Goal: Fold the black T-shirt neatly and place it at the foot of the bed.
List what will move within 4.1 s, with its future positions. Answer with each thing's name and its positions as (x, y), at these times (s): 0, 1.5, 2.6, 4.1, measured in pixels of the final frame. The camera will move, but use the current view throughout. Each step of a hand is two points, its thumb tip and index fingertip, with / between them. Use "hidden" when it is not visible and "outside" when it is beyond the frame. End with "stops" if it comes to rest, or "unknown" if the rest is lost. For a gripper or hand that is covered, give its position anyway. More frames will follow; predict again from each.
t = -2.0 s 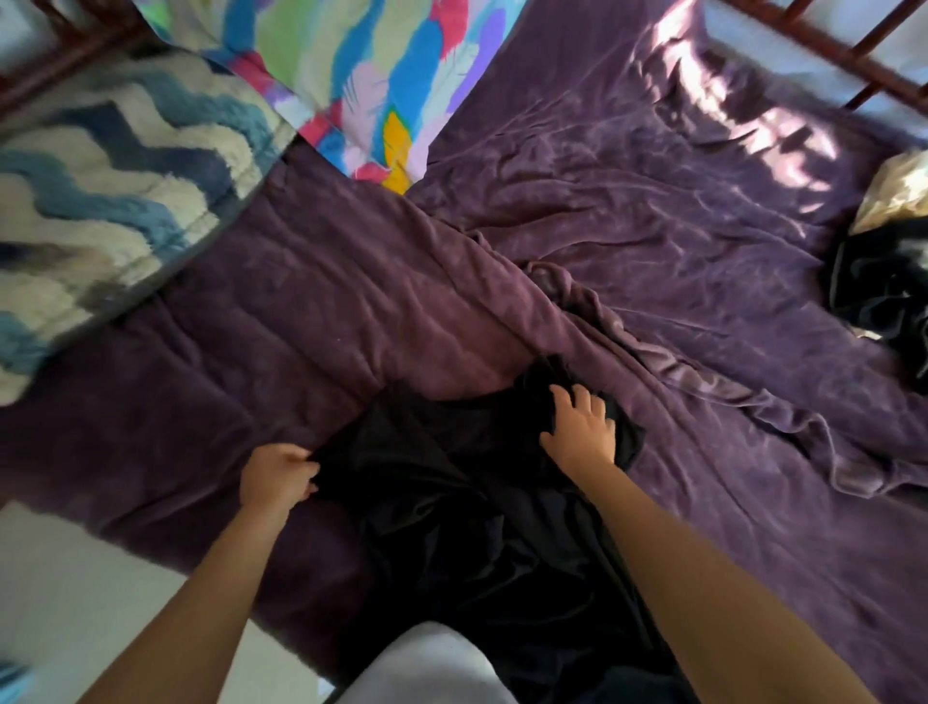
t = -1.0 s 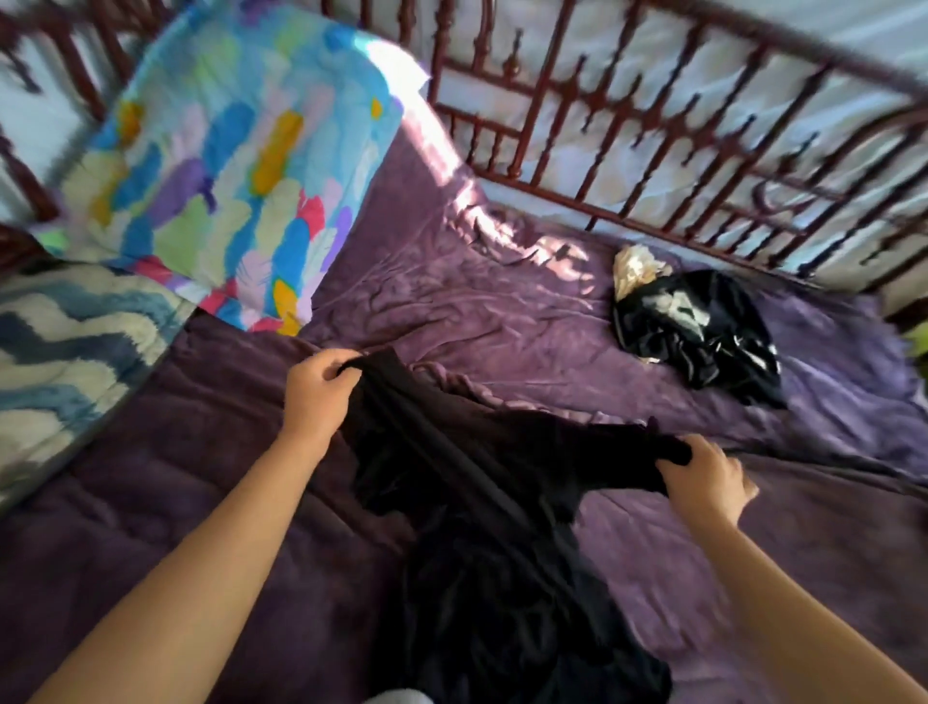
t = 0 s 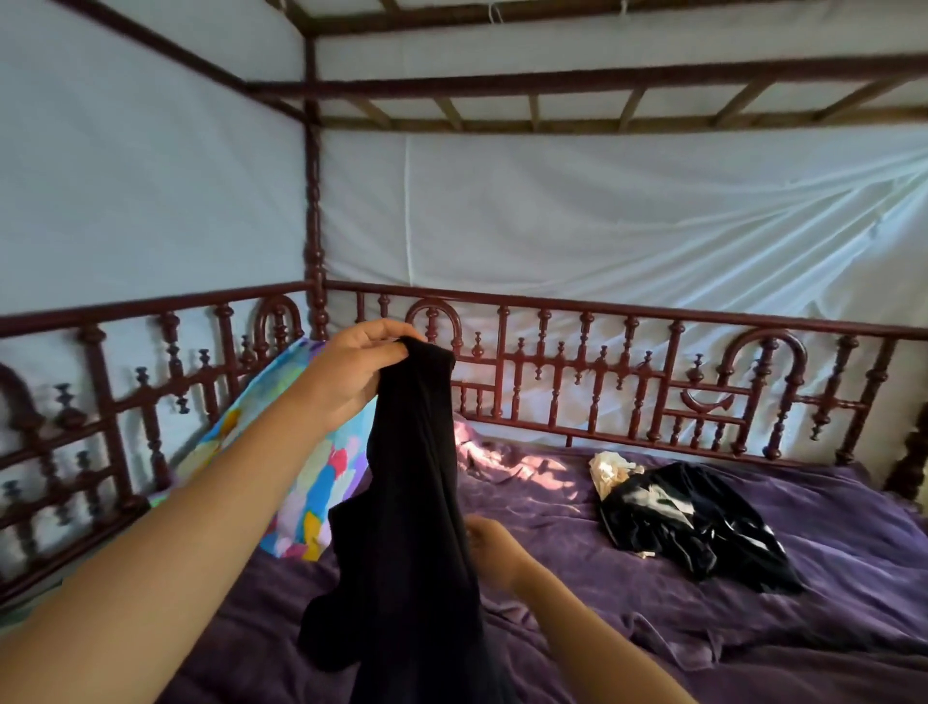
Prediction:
plain black T-shirt: (413, 581) (537, 449) (504, 624) outside
left hand: (403, 352)/(422, 340) (353, 89)/(370, 60) (462, 531)/(446, 492) outside
right hand: (471, 550)/(456, 542) (827, 146)/(849, 111) (579, 568)/(609, 530) outside

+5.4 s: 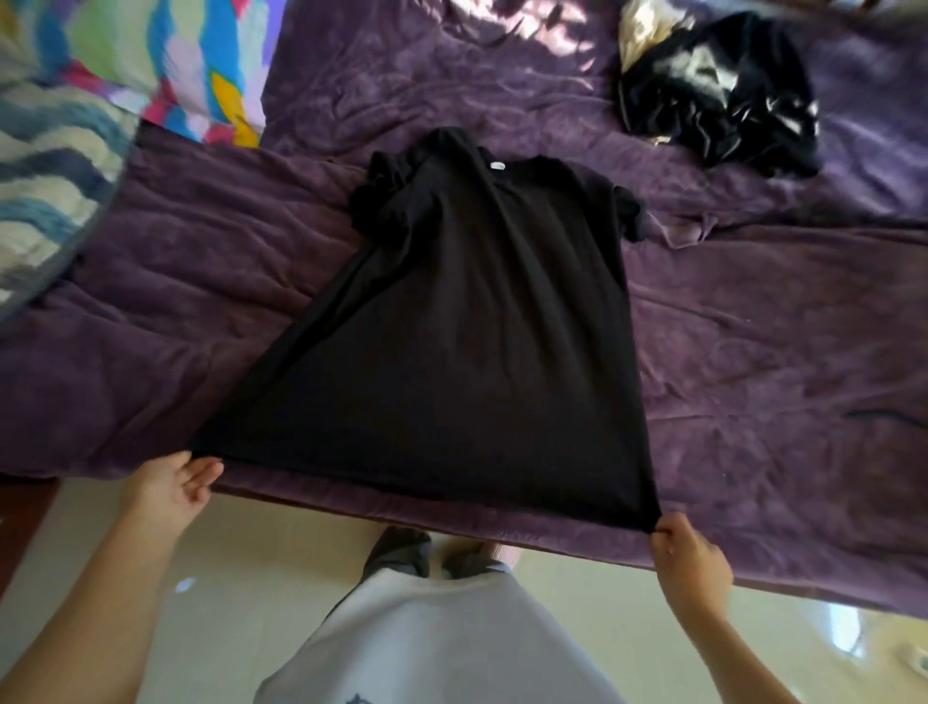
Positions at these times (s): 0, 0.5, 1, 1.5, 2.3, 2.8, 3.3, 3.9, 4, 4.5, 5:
plain black T-shirt: (471, 341) (462, 359) (477, 362) (506, 317) (506, 308) (491, 287) (482, 294) (476, 301) (474, 310) (480, 321) (480, 310)
left hand: (180, 463)/(193, 459) (247, 416)/(236, 393) (417, 321)/(408, 303) (492, 258)/(483, 243) (468, 224)/(457, 208) (386, 166)/(379, 165) (360, 188)/(329, 166) (346, 191)/(316, 188) (350, 219)/(324, 206) (281, 252)/(284, 260) (310, 169)/(299, 180)
right hand: (664, 534)/(660, 533) (595, 490)/(587, 486) (615, 386)/(616, 386) (622, 251)/(641, 249) (643, 264)/(662, 247) (585, 177)/(590, 178) (493, 275)/(503, 243) (516, 298)/(529, 273) (500, 288)/(513, 263) (486, 314)/(498, 283) (484, 322)/(498, 286)

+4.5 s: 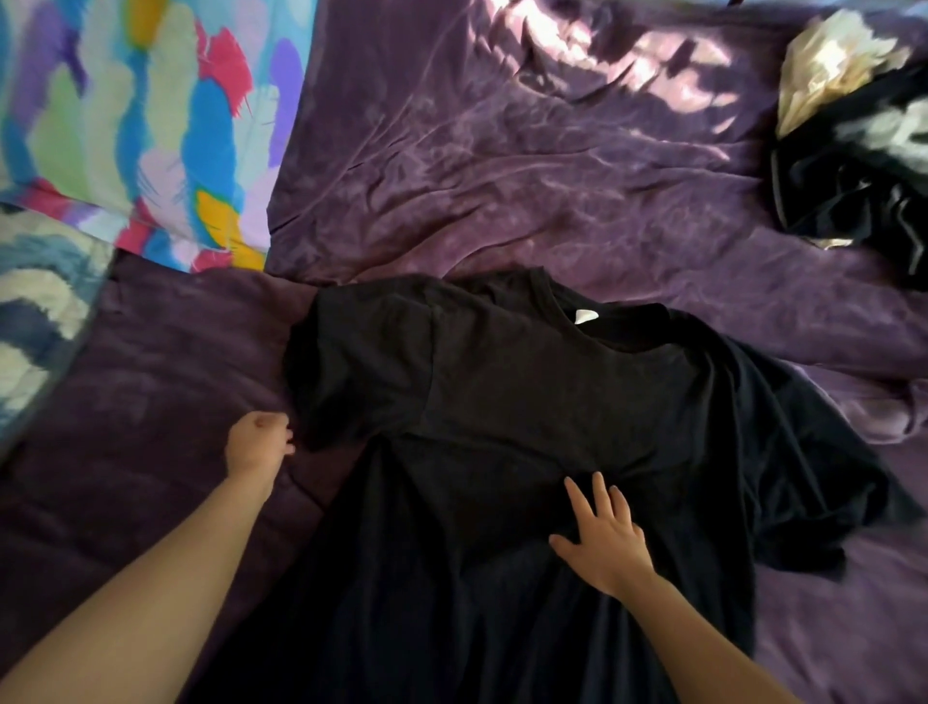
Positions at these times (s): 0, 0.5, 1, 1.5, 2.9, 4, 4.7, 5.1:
plain black T-shirt: (536, 544) (538, 532) (532, 525) (532, 533) (564, 552) (555, 532) (559, 482) (526, 616)
left hand: (276, 420)/(282, 423) (321, 303)/(309, 312) (273, 316)/(263, 326) (319, 382)/(307, 372) (529, 563)/(534, 500) (452, 411)/(447, 381) (466, 272)/(467, 261) (399, 496)/(420, 504)
right hand: (546, 529)/(568, 469) (542, 536)/(567, 470) (538, 539)/(565, 470) (539, 539)/(565, 470) (810, 556)/(811, 563) (668, 442)/(681, 422) (739, 353)/(732, 355) (744, 596)/(722, 557)

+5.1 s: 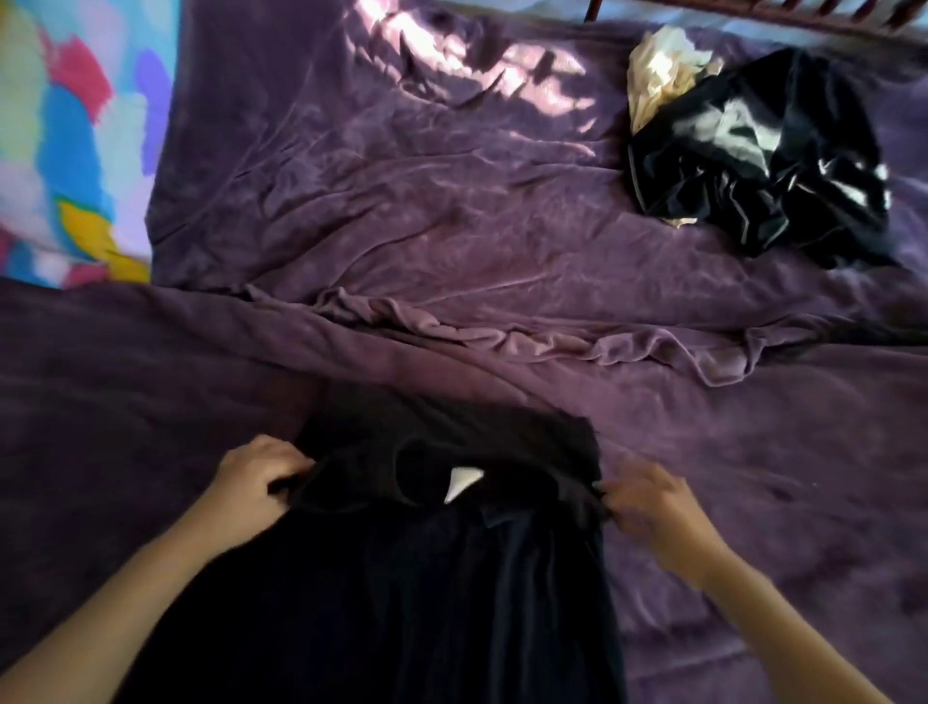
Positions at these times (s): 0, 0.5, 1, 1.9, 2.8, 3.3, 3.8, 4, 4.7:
plain black T-shirt: (428, 573) (434, 590) (435, 579) (414, 637) (424, 550) (410, 612) (406, 591) (390, 591) (309, 557)
left hand: (298, 482)/(319, 485) (321, 561)/(332, 509) (328, 406)/(322, 386) (266, 561)/(295, 536) (325, 464)/(335, 433) outside/(194, 665) outside/(397, 633) outside/(394, 639) (197, 672)/(100, 642)
right hand: (620, 524)/(599, 493) (573, 539)/(577, 515) (579, 452)/(587, 461) (587, 598)/(585, 583) (581, 495)/(587, 464) outside outside/(590, 675) (493, 696)/(536, 621) outside/(301, 656)

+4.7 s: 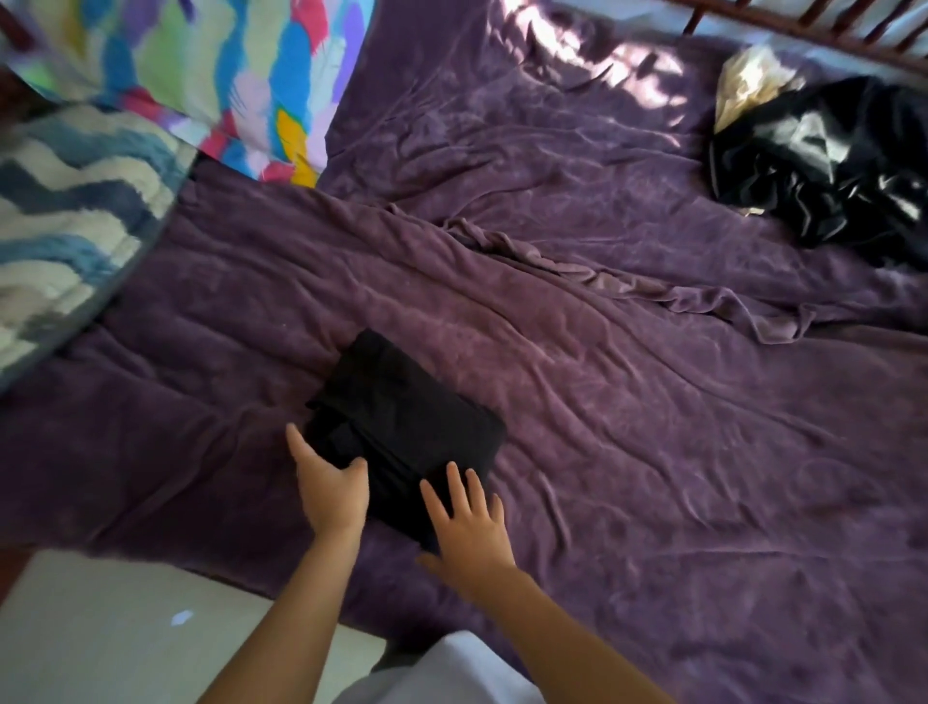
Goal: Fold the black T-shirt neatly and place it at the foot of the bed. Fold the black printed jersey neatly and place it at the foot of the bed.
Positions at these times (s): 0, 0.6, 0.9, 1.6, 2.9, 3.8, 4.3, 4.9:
plain black T-shirt: (406, 433) (461, 432) (736, 451) outside outside stops
left hand: (358, 459)/(293, 424) (386, 496)/(421, 442) (635, 463)/(707, 442) outside outside outside outside (827, 296)/(813, 264)
right hand: (418, 548)/(425, 473) (538, 539)/(514, 480) (881, 657)/(870, 568) outside outside outside outside outside

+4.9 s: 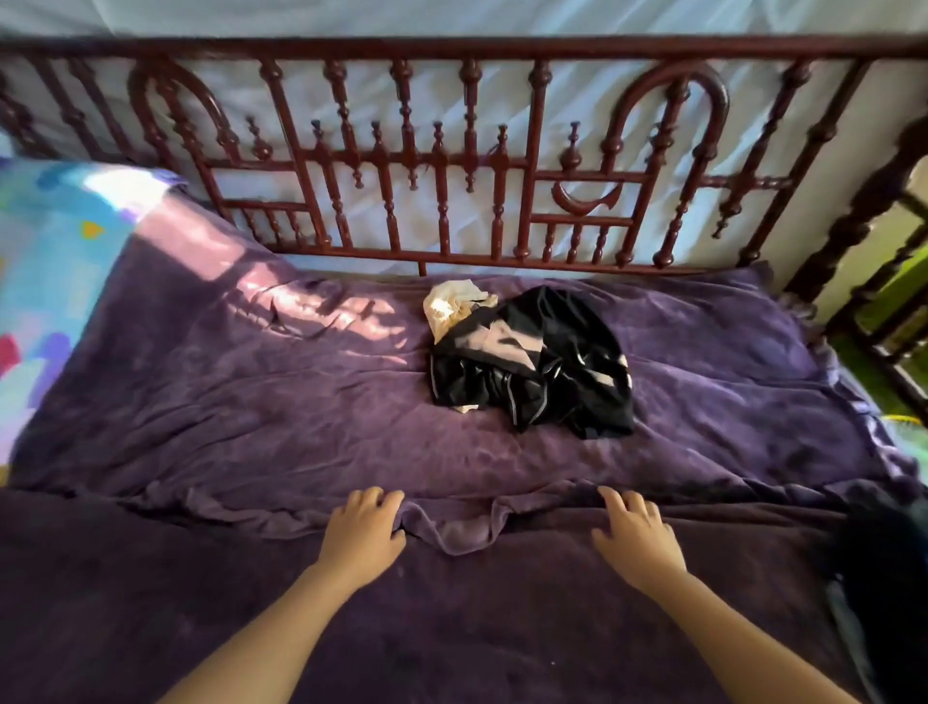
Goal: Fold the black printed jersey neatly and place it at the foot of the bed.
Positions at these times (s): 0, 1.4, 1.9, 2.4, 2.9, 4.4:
black printed jersey: (534, 360) (504, 570) outside outside outside outside
left hand: (403, 523)/(401, 486) outside/(425, 663) outside/(386, 664) outside unknown
right hand: (591, 524)/(600, 479) outside outside unknown

